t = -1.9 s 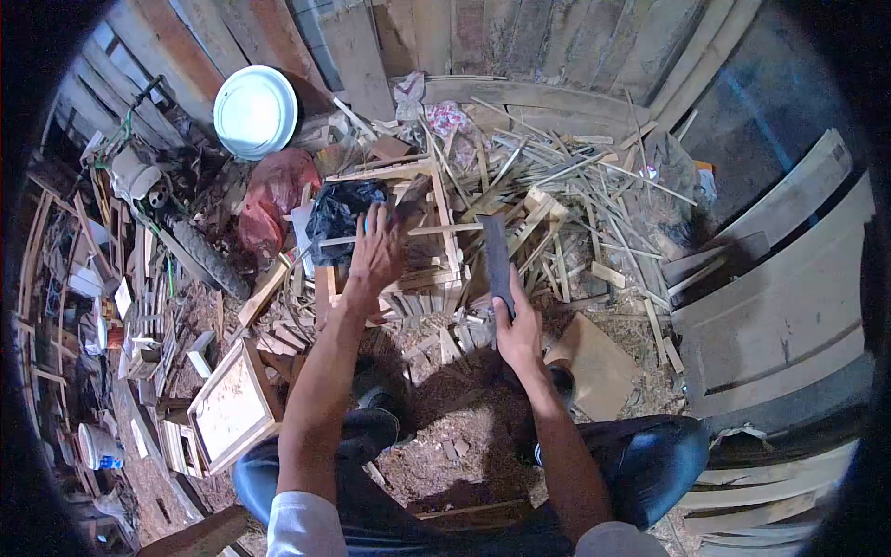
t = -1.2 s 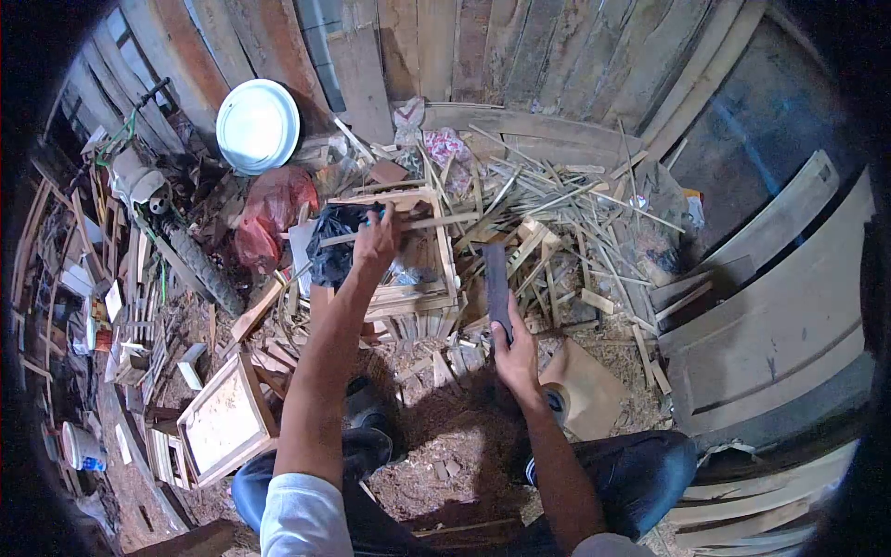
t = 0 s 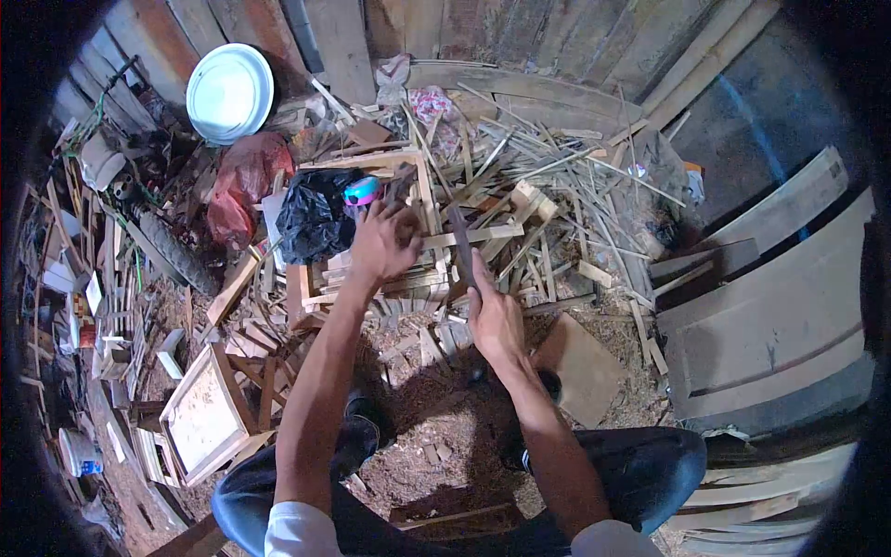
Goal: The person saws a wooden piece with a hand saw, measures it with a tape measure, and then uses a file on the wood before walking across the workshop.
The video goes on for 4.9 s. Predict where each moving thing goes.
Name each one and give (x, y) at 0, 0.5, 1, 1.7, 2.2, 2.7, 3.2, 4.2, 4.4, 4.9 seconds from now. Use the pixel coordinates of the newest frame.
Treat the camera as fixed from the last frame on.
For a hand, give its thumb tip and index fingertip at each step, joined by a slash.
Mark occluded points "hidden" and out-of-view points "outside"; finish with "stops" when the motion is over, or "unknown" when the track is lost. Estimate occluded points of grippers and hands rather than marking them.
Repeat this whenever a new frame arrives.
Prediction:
dark-bladed hand saw: (464, 251) (454, 238) (447, 240) (448, 244) (445, 223) (445, 225) (445, 244) (450, 292) (461, 310) (541, 316)
left hand: (421, 234)/(414, 219) (422, 199)/(406, 173) (417, 197)/(406, 168) (416, 203)/(403, 169) (417, 205)/(403, 170) (417, 207)/(403, 169) (415, 207)/(400, 168) (414, 206)/(400, 170) (412, 207)/(402, 171) (428, 214)/(425, 185)
right hand: (475, 288)/(483, 247) (463, 277)/(475, 235) (460, 290)/(473, 246) (463, 290)/(467, 240) (456, 280)/(464, 229) (458, 273)/(465, 231) (454, 280)/(461, 236) (460, 330)/(468, 291) (472, 354)/(486, 317) (533, 334)/(542, 325)

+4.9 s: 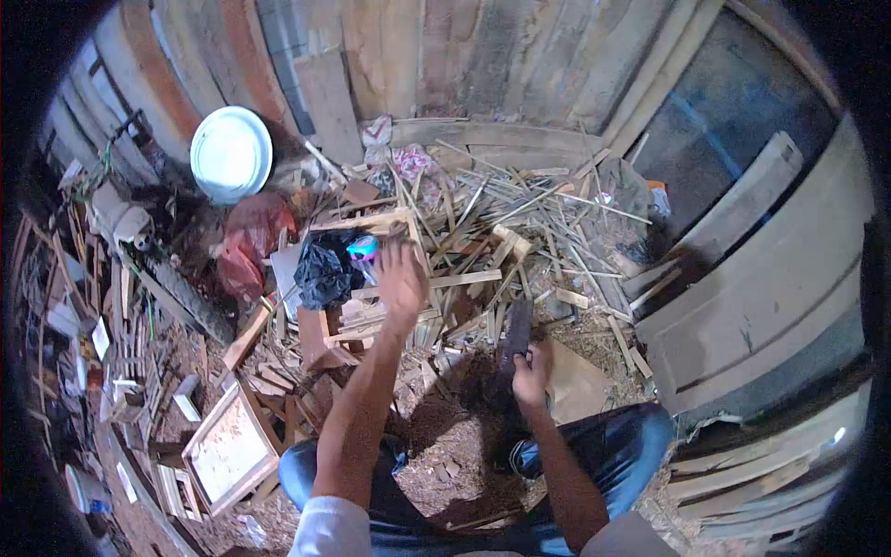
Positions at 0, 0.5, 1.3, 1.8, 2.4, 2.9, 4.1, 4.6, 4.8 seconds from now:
dark-bladed hand saw: (518, 334) (516, 328) (609, 302) hidden hidden hidden hidden hidden hidden
left hand: (421, 263)/(416, 241) (503, 334)/(500, 332) (557, 398)/(547, 394) (708, 339)/(691, 336) (667, 445)/(646, 444) (625, 480)/(610, 408) unknown
right hand: (515, 351)/(522, 343) (506, 350)/(504, 344) (639, 382)/(644, 366) (787, 525)/(784, 519) unknown

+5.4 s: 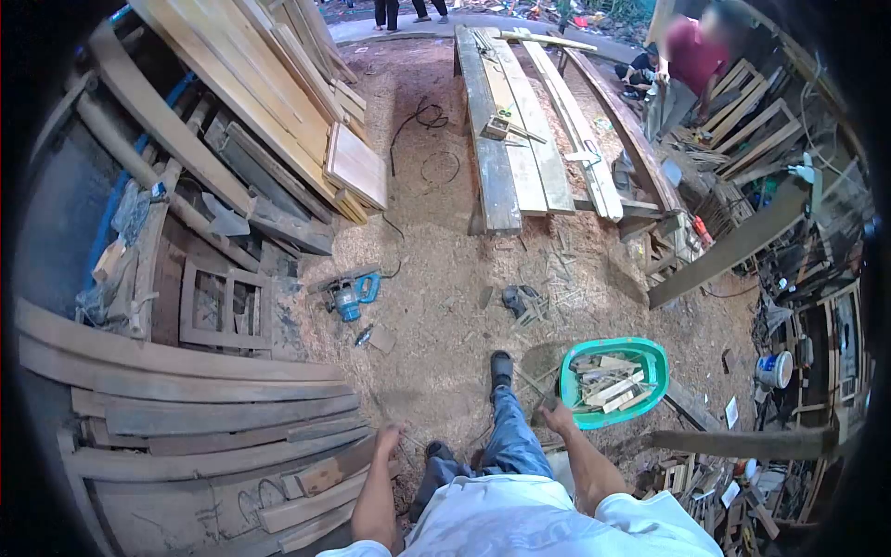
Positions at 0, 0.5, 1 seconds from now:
left hand: (400, 419)/(399, 426) (440, 387)/(444, 388) (447, 302)/(445, 307)
right hand: (537, 405)/(555, 394) (571, 324)/(572, 324) (562, 292)/(578, 285)

